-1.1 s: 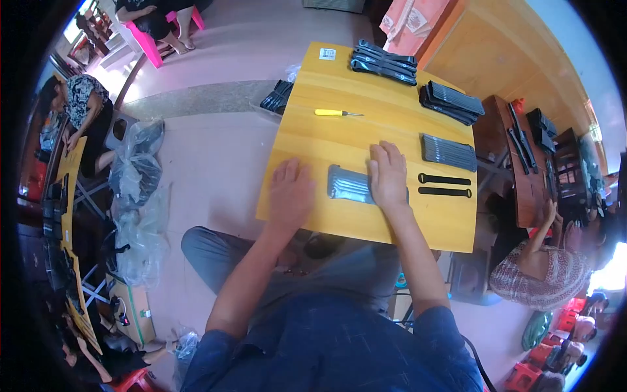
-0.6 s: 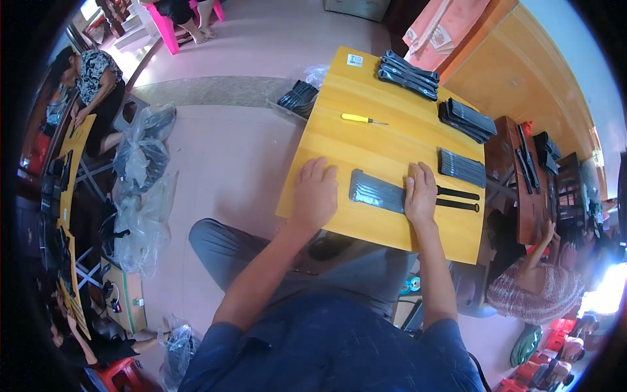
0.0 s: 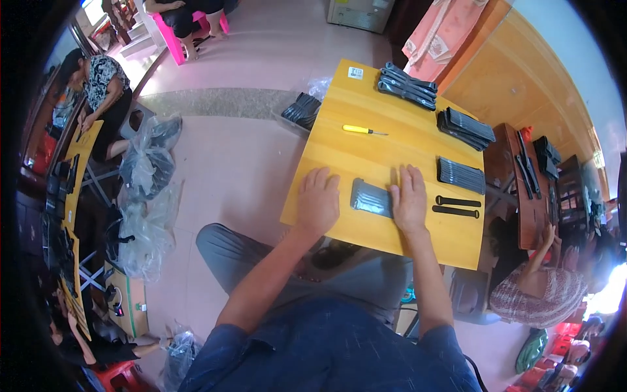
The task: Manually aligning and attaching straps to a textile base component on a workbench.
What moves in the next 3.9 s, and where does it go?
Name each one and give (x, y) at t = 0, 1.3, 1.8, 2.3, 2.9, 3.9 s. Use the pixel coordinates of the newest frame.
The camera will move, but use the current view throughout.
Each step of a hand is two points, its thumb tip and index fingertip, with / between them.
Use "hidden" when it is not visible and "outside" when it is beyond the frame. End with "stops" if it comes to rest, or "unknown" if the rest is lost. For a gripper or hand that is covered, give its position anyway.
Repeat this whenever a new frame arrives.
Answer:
black strap with ring end: (456, 212) (437, 253) (425, 251) (406, 240) (387, 225) (384, 218)
left hand: (336, 193)/(336, 177) (329, 193)/(330, 177) (370, 255)/(371, 246) (358, 242)/(363, 246) (344, 216)/(342, 222) (346, 206)/(339, 210)
right hand: (392, 186)/(403, 170) (419, 263)/(429, 250) (442, 249)/(445, 247) (424, 235)/(424, 233) (424, 228)/(425, 225) (421, 225)/(419, 224)

